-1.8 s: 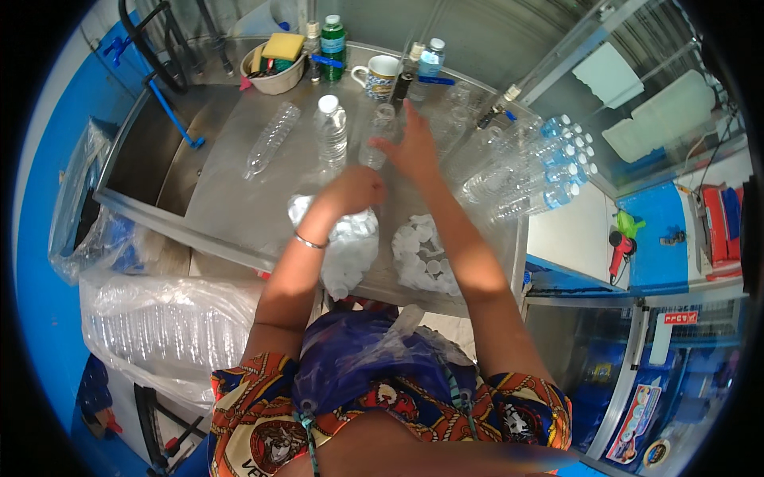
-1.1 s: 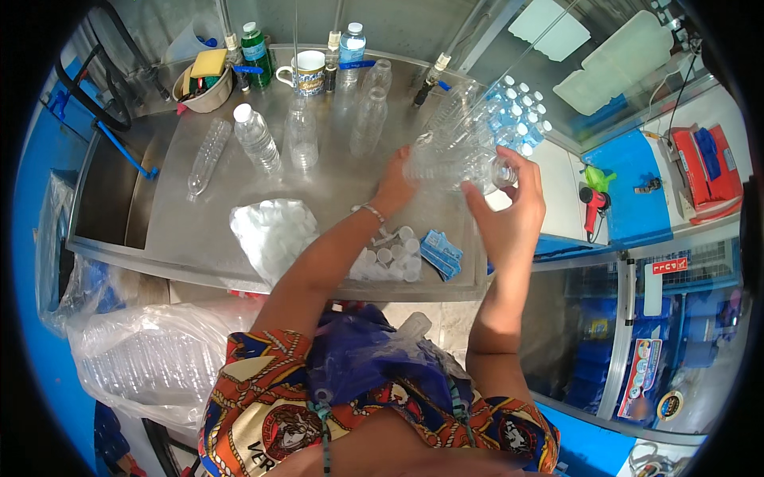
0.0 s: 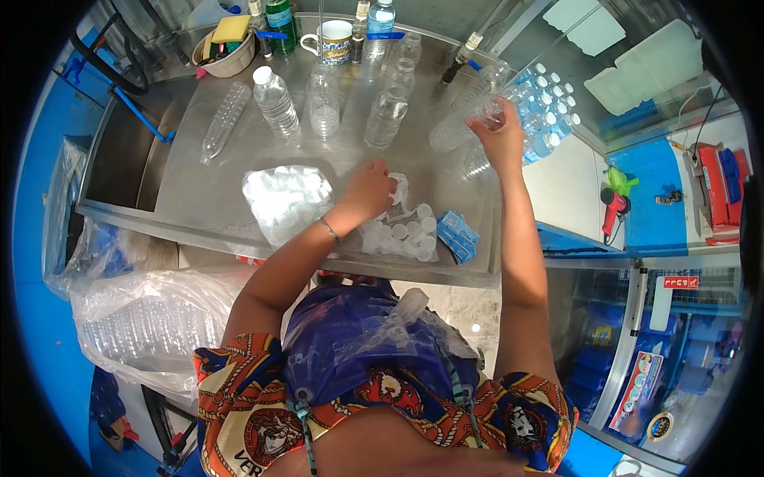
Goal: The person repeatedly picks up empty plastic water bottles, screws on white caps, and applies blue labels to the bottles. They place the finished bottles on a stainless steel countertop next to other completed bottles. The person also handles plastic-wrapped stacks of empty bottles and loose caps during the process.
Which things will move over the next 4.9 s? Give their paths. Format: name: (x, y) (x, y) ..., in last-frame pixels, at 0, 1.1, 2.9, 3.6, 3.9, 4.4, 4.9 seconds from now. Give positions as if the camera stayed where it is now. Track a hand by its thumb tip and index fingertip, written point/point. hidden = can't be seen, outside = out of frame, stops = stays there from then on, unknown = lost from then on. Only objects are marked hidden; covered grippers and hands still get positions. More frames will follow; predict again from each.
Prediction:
clear plastic bottle: (466, 124) (475, 190) (388, 112) (401, 122) (430, 159) (424, 183) (421, 130)
blue bottle label: hidden hidden (425, 95) (402, 122) (431, 160) (422, 183) (420, 130)
white bottle cap: hidden (445, 146) (398, 95) (433, 89) (460, 100) (449, 105) (443, 108)
left hand: (388, 199)/(389, 188) (443, 137)/(448, 140) (400, 130)/(374, 88) (402, 151)/(381, 102) (427, 199)/(434, 176) (392, 217)/(398, 166) (423, 154)/(402, 120)
right hand: (470, 119)/(497, 99) (480, 161)/(498, 146) (422, 116)/(428, 107) (427, 94)/(426, 78) (478, 108)/(459, 90) (461, 147)/(460, 150) (453, 232)/(453, 223)

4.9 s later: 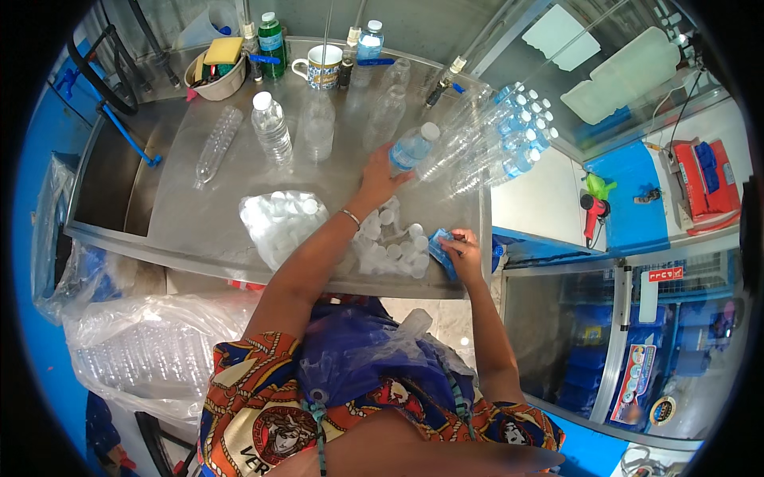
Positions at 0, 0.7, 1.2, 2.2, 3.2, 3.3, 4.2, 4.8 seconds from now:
clear plastic bottle: (272, 130) (272, 130) (273, 113) (389, 176) (518, 231) (524, 213) (508, 167) (508, 167)
clear plastic bottle: (408, 153) (398, 157) (398, 157) (398, 157) (398, 157) (398, 157) (464, 188) (527, 165)
blue bottle label: (407, 153) (395, 158) (395, 158) (395, 158) (395, 158) (395, 158) (498, 164) (533, 169)
blue bottle label: (442, 244) (408, 197) (264, 93) (378, 176) (532, 229) (541, 209) (516, 166) (516, 166)
white bottle cap: (430, 131) (409, 136) (409, 136) (409, 136) (409, 136) (409, 136) (494, 180) (541, 155)
left hand: (411, 176)/(390, 143) (407, 207)/(414, 202) (272, 120)/(237, 86) (386, 217)/(385, 188) (525, 244)/(509, 211) (480, 187)/(473, 156) (471, 181)/(469, 167) (526, 253)/(526, 239)
right hand: (442, 249)/(442, 240) (408, 199)/(413, 185) (276, 101)/(273, 91) (430, 121)/(422, 103) (546, 197)/(544, 201) (550, 184)/(550, 184) (506, 211)/(518, 178) (512, 174)/(530, 164)

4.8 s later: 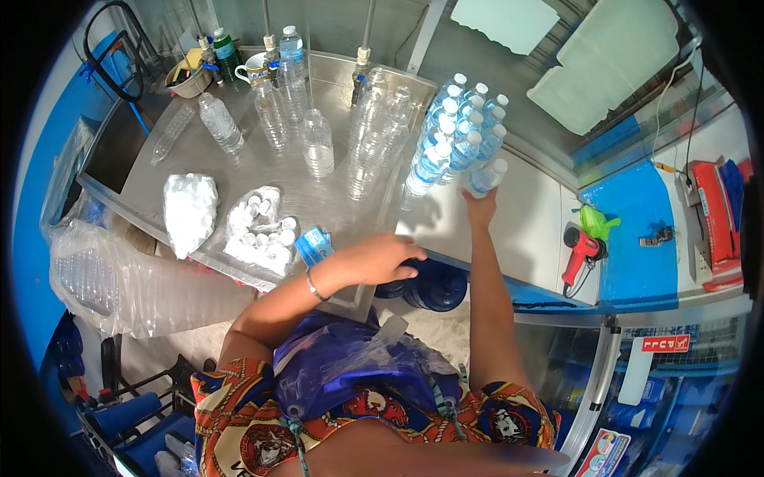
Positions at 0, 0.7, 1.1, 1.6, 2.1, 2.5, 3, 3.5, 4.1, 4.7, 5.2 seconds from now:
clear plastic bottle: (318, 144) (318, 144) (318, 144) (301, 116) (286, 132) (288, 133) (278, 168) (243, 165) (243, 164) (200, 138) (203, 138)
clear plastic bottle: (172, 132) (172, 132) (172, 132) (172, 132) (172, 132) (172, 132) (172, 132) (205, 128) (227, 119) (216, 109) (266, 124)
clear plastic bottle: (485, 180) (470, 165) stops
white bottle cap: (499, 166) (495, 149) stops
white bottle cap: hidden hidden hidden hidden (265, 147) (256, 138) (245, 126) (246, 136) (249, 147) (195, 123) (198, 122)
left hand: (412, 275)/(422, 258) (231, 210)/(234, 201) (260, 258)/(265, 246) (240, 131)/(217, 105) (233, 145)/(218, 128) (237, 150)/(225, 124) (233, 177)/(222, 146) (206, 122)/(213, 106) (223, 150)/(231, 133) (198, 152)/(186, 133) (200, 151)/(187, 135)
right hand: (462, 189)/(490, 179) (317, 233)/(312, 229) (282, 238)/(284, 232) (280, 199)/(275, 192) (259, 135)/(257, 134) (247, 117)/(246, 115) (243, 126)/(239, 122) (205, 155)/(195, 137) (232, 123)/(241, 93) (221, 116)/(234, 89) (260, 122)/(247, 140)

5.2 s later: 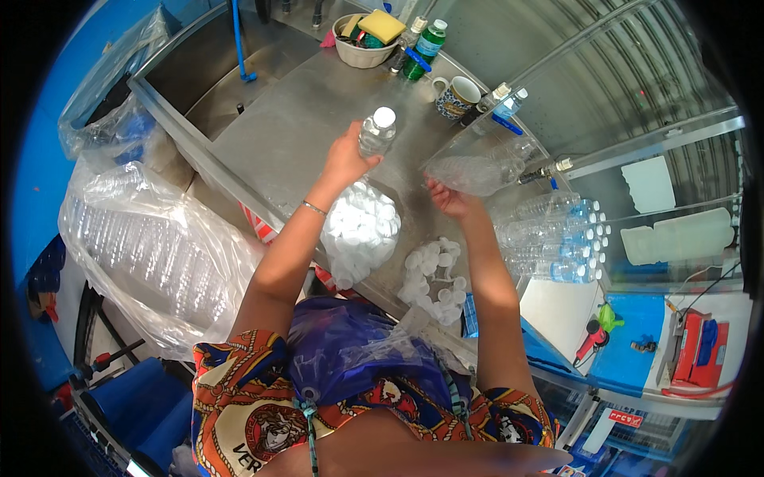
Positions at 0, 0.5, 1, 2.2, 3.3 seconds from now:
clear plastic bottle: (376, 136) (384, 135) (432, 214) (506, 251) (493, 217)
clear plastic bottle: (468, 174) (439, 157) (440, 151) stops
white bottle cap: (383, 117) (397, 110) (472, 173) hidden (514, 210)
left hand: (381, 158)/(365, 126) (390, 162)/(376, 129) (435, 244)/(443, 210) (485, 263)/(502, 226) (499, 238)/(496, 204)
right hand: (453, 162)/(427, 169) (436, 150)/(458, 135) (482, 181)/(474, 155) (523, 280)/(517, 277) (525, 248)/(533, 242)

